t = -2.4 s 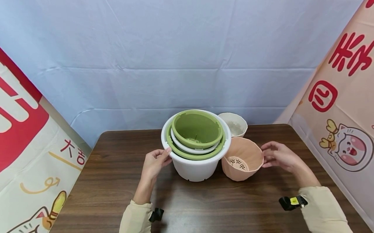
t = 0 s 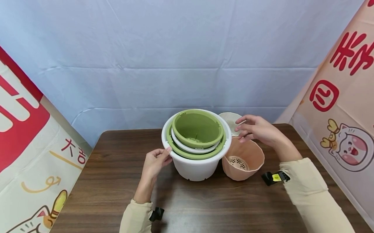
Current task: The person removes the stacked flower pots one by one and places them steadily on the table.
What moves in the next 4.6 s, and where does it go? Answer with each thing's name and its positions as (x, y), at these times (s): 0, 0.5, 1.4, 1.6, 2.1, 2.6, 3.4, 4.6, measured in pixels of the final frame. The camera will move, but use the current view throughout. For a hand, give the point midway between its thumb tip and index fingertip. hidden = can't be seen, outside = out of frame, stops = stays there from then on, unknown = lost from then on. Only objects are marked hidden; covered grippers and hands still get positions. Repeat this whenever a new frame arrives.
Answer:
right hand: (240, 125) (235, 124) (228, 126) (226, 127) (225, 127) (223, 130) stops

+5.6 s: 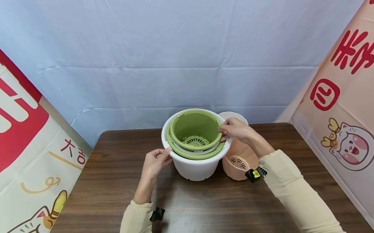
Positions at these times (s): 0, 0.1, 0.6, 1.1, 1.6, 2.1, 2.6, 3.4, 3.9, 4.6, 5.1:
small green plastic flower pot: (196, 129) (196, 129) (196, 129) (196, 128) (197, 128) (197, 128) (197, 128) (199, 124) (202, 120) (206, 117) (210, 114)
right hand: (225, 131) (225, 131) (225, 131) (223, 130) (224, 130) (224, 128) (224, 129) (227, 123) (232, 118) (238, 114) (244, 110)

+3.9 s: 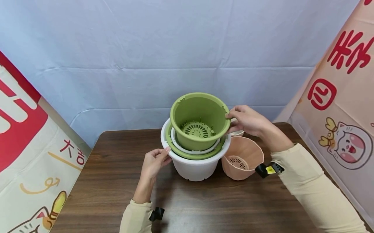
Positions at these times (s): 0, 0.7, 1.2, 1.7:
small green plastic flower pot: (200, 120) (204, 117) (208, 114) hidden
right hand: (229, 118) (235, 114) (241, 110) unknown

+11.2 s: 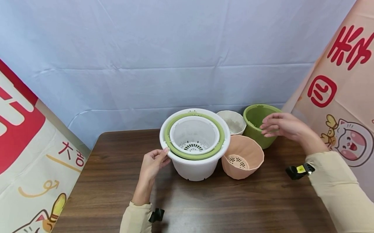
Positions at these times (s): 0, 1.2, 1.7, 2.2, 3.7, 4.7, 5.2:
right hand: (267, 122) (245, 121) (237, 122) (232, 122) (222, 120) (218, 124) (219, 124)

